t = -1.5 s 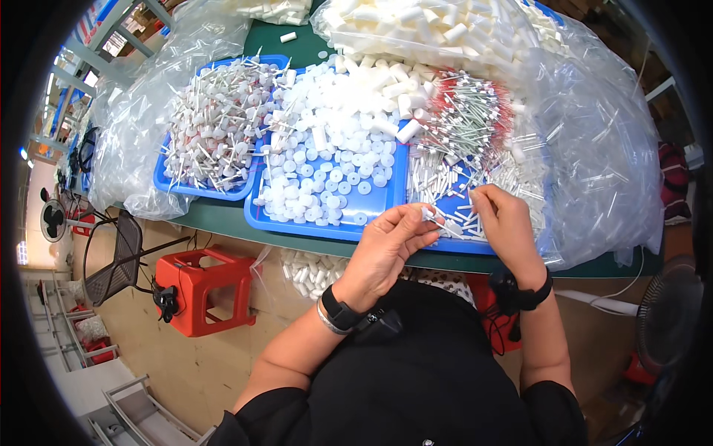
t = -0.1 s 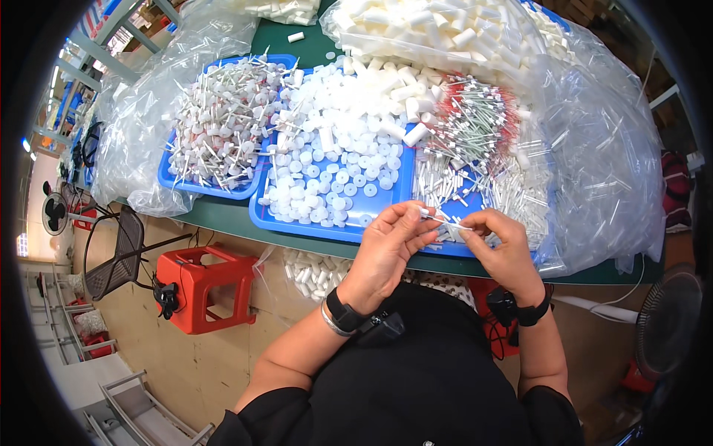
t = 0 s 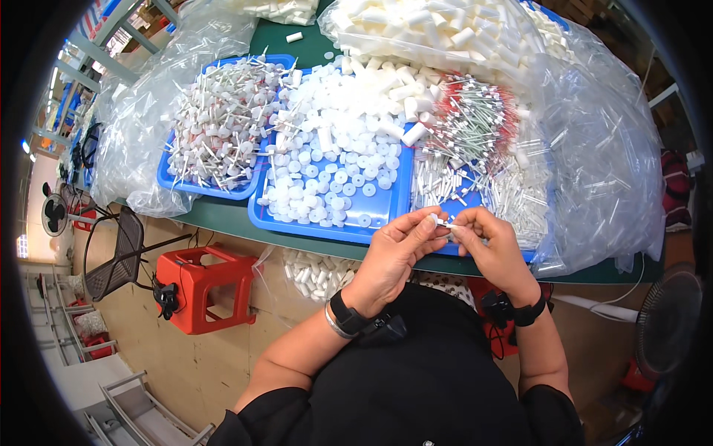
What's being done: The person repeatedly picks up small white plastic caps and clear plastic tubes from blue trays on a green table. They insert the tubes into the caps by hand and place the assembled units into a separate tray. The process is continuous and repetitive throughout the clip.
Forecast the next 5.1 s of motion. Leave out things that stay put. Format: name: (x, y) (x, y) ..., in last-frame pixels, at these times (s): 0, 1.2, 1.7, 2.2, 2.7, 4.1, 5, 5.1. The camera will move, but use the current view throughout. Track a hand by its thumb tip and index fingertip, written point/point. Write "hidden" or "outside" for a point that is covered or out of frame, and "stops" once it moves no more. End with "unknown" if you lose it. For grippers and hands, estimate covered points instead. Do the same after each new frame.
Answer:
translucent white plastic cap: hidden hidden hidden (389, 201) (428, 220) (414, 201) (412, 199) (416, 204)
thin white stem with red tip: hidden hidden hidden (486, 198) (472, 204) (428, 217) (432, 207) (436, 212)
left hand: (428, 218)/(439, 211) (355, 215)/(360, 199) (349, 209)/(356, 196) (379, 189)/(391, 191) (412, 204)/(435, 207) (403, 199)/(419, 194) (409, 199)/(422, 192) (400, 199)/(415, 195)
right hand: (457, 229)/(456, 232) (483, 202)/(478, 192) (458, 214)/(451, 211) (477, 206)/(477, 200) (466, 206)/(466, 202) (449, 205)/(450, 199) (465, 218)/(465, 212) (456, 220)/(457, 212)

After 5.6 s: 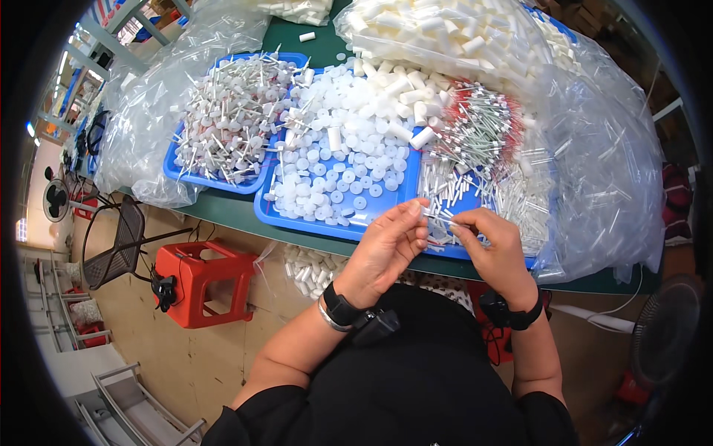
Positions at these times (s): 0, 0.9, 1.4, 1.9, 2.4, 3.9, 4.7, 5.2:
translucent white plastic cap: hidden hidden hidden hidden hidden (439, 227) (409, 202) (402, 199)
thin white stem with red tip: hidden hidden hidden hidden (500, 206) (448, 227) (429, 209) (426, 204)
left hand: (412, 206)/(426, 204) (325, 151)/(330, 143) (374, 214)/(375, 200) (370, 218)/(369, 215) (376, 202)/(380, 198) (429, 224)/(442, 224) (398, 197)/(411, 193) (394, 195)/(405, 185)
right hand: (458, 227)/(459, 222) (504, 204)/(501, 194) (482, 208)/(489, 205) (495, 205)/(497, 205) (493, 213)/(490, 205) (462, 239)/(456, 227) (452, 208)/(452, 206) (459, 219)/(460, 210)

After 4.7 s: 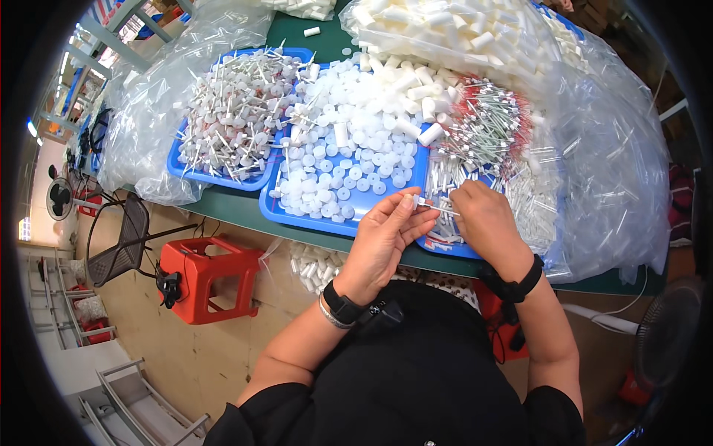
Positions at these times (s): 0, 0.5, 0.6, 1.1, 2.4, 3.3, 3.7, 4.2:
translucent white plastic cap: (417, 200) (410, 197) (409, 196) (436, 212) hidden hidden hidden hidden
thin white stem with red tip: (437, 207) (434, 202) (434, 202) (449, 214) hidden hidden hidden hidden
left hand: (405, 195)/(419, 190) (402, 193)/(413, 182) (400, 193)/(412, 183) (428, 211)/(438, 197) (390, 219)/(389, 206) (424, 206)/(441, 205) (425, 207)/(442, 202) (425, 207)/(439, 198)
right hand: (460, 206)/(460, 204) (467, 217)/(469, 208) (467, 216)/(470, 208) (457, 213)/(453, 221) (493, 206)/(490, 205) (473, 230)/(480, 227) (475, 229)/(483, 227) (474, 235)/(480, 235)

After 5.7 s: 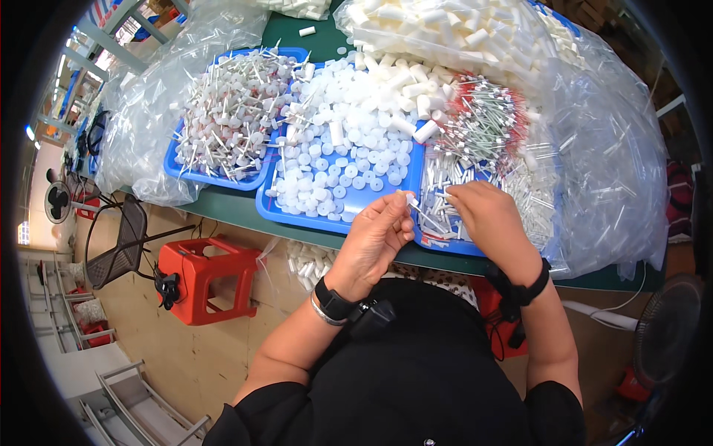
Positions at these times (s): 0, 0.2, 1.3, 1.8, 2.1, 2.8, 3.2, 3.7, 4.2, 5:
translucent white plastic cap: (409, 197) (415, 200) (407, 194) (431, 208) (368, 154) hidden hidden hidden hidden hidden
thin white stem with red tip: (423, 213) (432, 220) (434, 205) (444, 212) (377, 159) hidden hidden hidden hidden hidden
translucent white plastic cap: hidden hidden hidden hidden hidden hidden hidden (424, 205) (429, 207) (446, 215)
left hand: (395, 194)/(412, 195) (400, 196)/(417, 196) (398, 192)/(409, 181) (420, 208)/(431, 193) (358, 159)/(366, 142) (372, 195)/(374, 176) (390, 218)/(388, 210) (421, 204)/(429, 197) (420, 204)/(430, 198) (437, 216)/(451, 211)
right hand: (452, 202)/(452, 193) (455, 205)/(456, 203) (464, 220)/(467, 214) (450, 214)/(447, 223) (457, 203)/(446, 203) (489, 201)/(479, 191) (483, 207)/(482, 205) (463, 227)/(475, 223) (469, 227)/(477, 224) (458, 222)/(459, 221)

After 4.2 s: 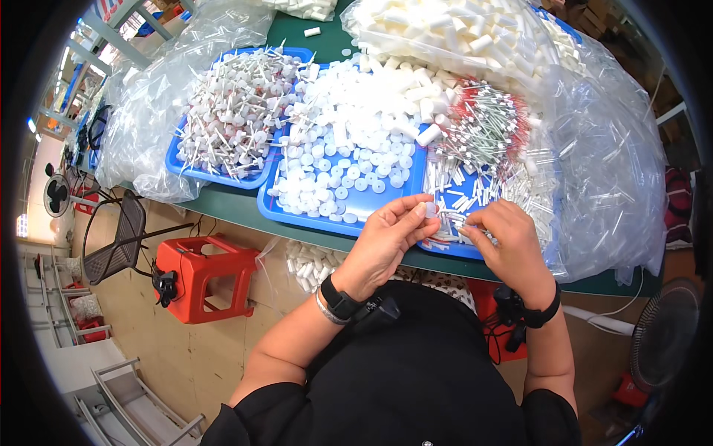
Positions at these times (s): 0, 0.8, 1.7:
translucent white plastic cap: (430, 210) (446, 217) (410, 199)
thin white stem with red tip: (462, 227) (456, 221) (428, 211)
left hand: (421, 206)/(430, 200) (438, 218)/(452, 214) (403, 194)/(412, 192)
right hand: (469, 230)/(477, 227) (458, 224)/(459, 224) (484, 222)/(482, 221)

